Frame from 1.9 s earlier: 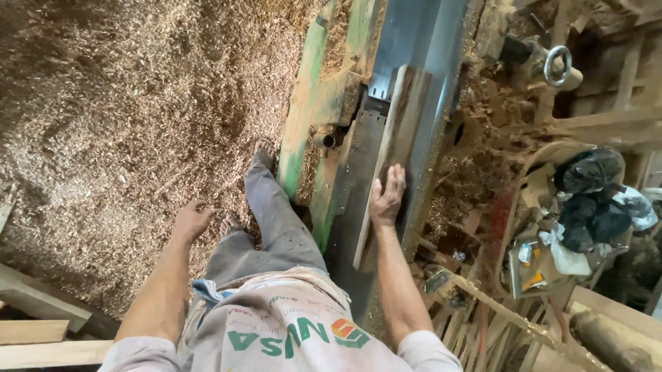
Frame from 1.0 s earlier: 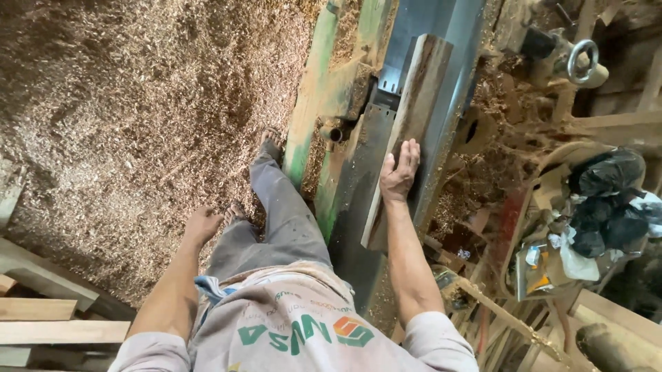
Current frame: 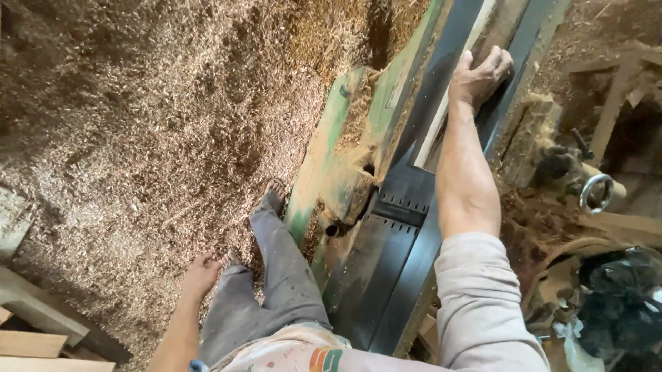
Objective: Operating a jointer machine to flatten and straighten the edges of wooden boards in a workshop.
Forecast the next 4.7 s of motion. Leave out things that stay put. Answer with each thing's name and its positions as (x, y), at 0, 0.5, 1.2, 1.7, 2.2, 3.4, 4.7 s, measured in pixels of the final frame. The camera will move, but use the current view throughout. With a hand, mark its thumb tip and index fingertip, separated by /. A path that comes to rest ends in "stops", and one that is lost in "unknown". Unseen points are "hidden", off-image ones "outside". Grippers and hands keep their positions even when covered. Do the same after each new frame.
short wooden board: (478, 60) (403, 136) (267, 350) outside outside (367, 365) (403, 269)
left hand: (223, 261)/(213, 252) (219, 245)/(212, 234) (241, 331)/(241, 296) outside outside (358, 360)/(373, 340) (364, 277)/(376, 261)
right hand: (469, 48)/(497, 45) (422, 145)/(385, 128) (290, 345)/(252, 335) outside outside outside (384, 286)/(395, 277)

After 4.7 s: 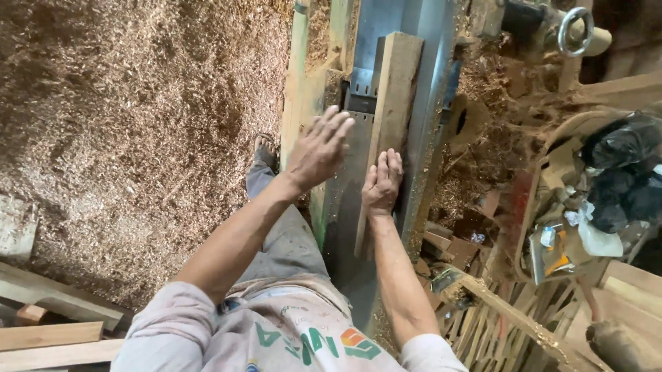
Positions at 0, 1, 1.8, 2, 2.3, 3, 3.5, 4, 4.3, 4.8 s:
short wooden board: (389, 143) (396, 14) outside outside (263, 90) (293, 204) (378, 263) (382, 244) (386, 232) (393, 178)
left hand: (346, 145)/(353, 122) (216, 161)/(193, 150) (199, 171)/(177, 169) (201, 146)/(180, 144) (215, 78)/(229, 79) (303, 212)/(287, 199) (386, 260)/(379, 236) (388, 242)/(383, 225) (391, 232)/(386, 213) (397, 180)/(391, 167)
right hand: (374, 166)/(383, 153) (397, 10)/outside outside outside (285, 76)/(236, 92) (300, 295)/(326, 271) (364, 322)/(386, 306) (370, 289)/(388, 274) (374, 275)/(389, 258) (379, 225)/(394, 206)

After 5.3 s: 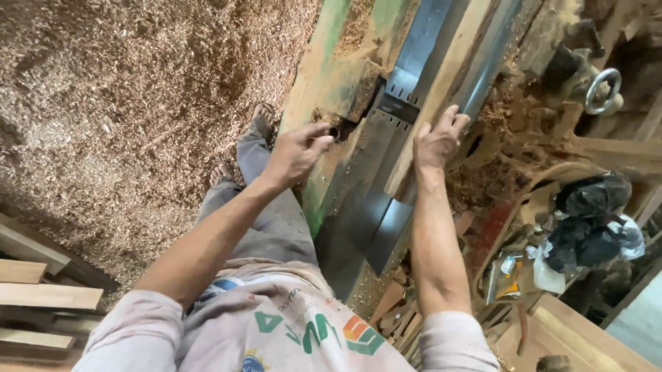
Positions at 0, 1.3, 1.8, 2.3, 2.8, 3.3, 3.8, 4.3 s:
short wooden board: (443, 93) (404, 189) (384, 232) (403, 196) (430, 136) (465, 49) outside (320, 26)
left hand: (329, 138)/(331, 125) (408, 202)/(406, 179) (387, 252)/(385, 229) (405, 212)/(402, 188) (396, 189)/(392, 175) (257, 131)/(247, 120) (159, 211)/(154, 213) (154, 218)/(149, 220)
right hand: (428, 124)/(455, 104) (385, 229)/(407, 213) (361, 283)/(381, 269) (377, 246)/(397, 230) (400, 189)/(426, 170) (440, 100)/(468, 80) outside outside

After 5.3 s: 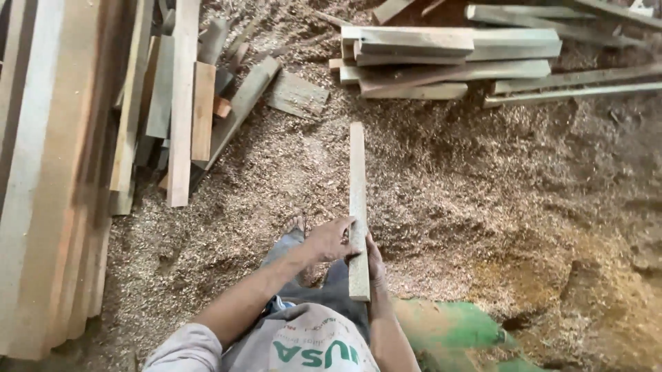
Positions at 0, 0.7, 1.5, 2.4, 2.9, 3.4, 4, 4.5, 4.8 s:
short wooden board: (358, 212) (351, 143) (382, 36) (393, 30) stops
long pinkish wooden board: (183, 98) (183, 98) (183, 98) (183, 98) (183, 98) (182, 89) (159, 81) (233, 103) (295, 177)
left hand: (361, 247)/(355, 216) (239, 206)/(238, 215) (267, 46)/(255, 58) (263, 61)/(255, 73) (186, 131)/(178, 138) (169, 145)/(161, 151) (116, 61)/(142, 90) (198, 82)/(220, 106) (289, 142)/(297, 150)
right hand: (364, 233)/(353, 233) (350, 111)/(359, 111) outside outside unknown

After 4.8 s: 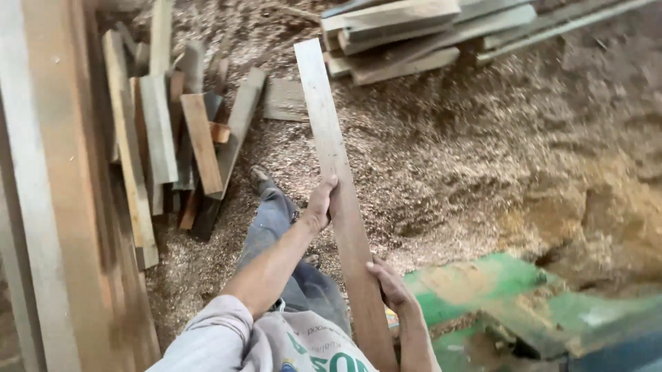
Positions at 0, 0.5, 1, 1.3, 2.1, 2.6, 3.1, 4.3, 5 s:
long pinkish wooden board: (342, 207) (440, 334) (440, 339) (441, 297) (360, 176) (365, 198) (390, 210) (454, 202) (421, 200)
left hand: (335, 177)/(343, 181) (449, 317)/(449, 309) (464, 332)/(455, 317) (484, 292)/(469, 279) (422, 218)/(383, 194) (386, 194)/(389, 200) (405, 179)/(396, 189) (486, 206)/(540, 224) (476, 208)/(476, 210)
right hand: (369, 264)/(369, 256) outside outside/(403, 365) (433, 368)/(406, 353) (417, 329)/(423, 304) (419, 325)/(430, 305) (457, 365)/(461, 360) outside outside

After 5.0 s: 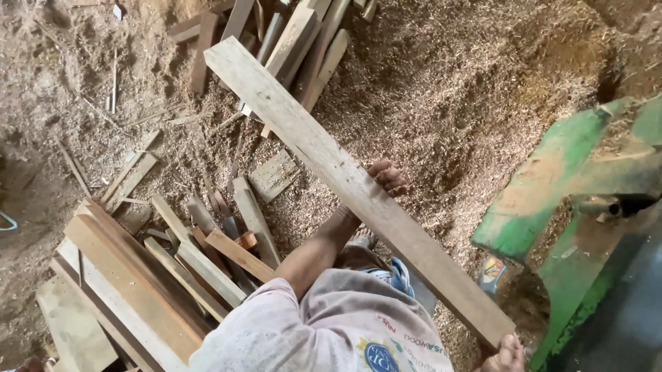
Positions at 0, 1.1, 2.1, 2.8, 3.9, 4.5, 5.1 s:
long pinkish wooden board: (357, 191) (500, 150) (542, 270) outside outside outside outside
left hand: (373, 173)/(378, 172) (449, 163)/(440, 158) (568, 240)/(564, 205) outside/(661, 291) outside outside outside
right hand: (513, 338)/(514, 332) (496, 291)/(508, 275) (503, 356)/(504, 362) outside outside outside outside

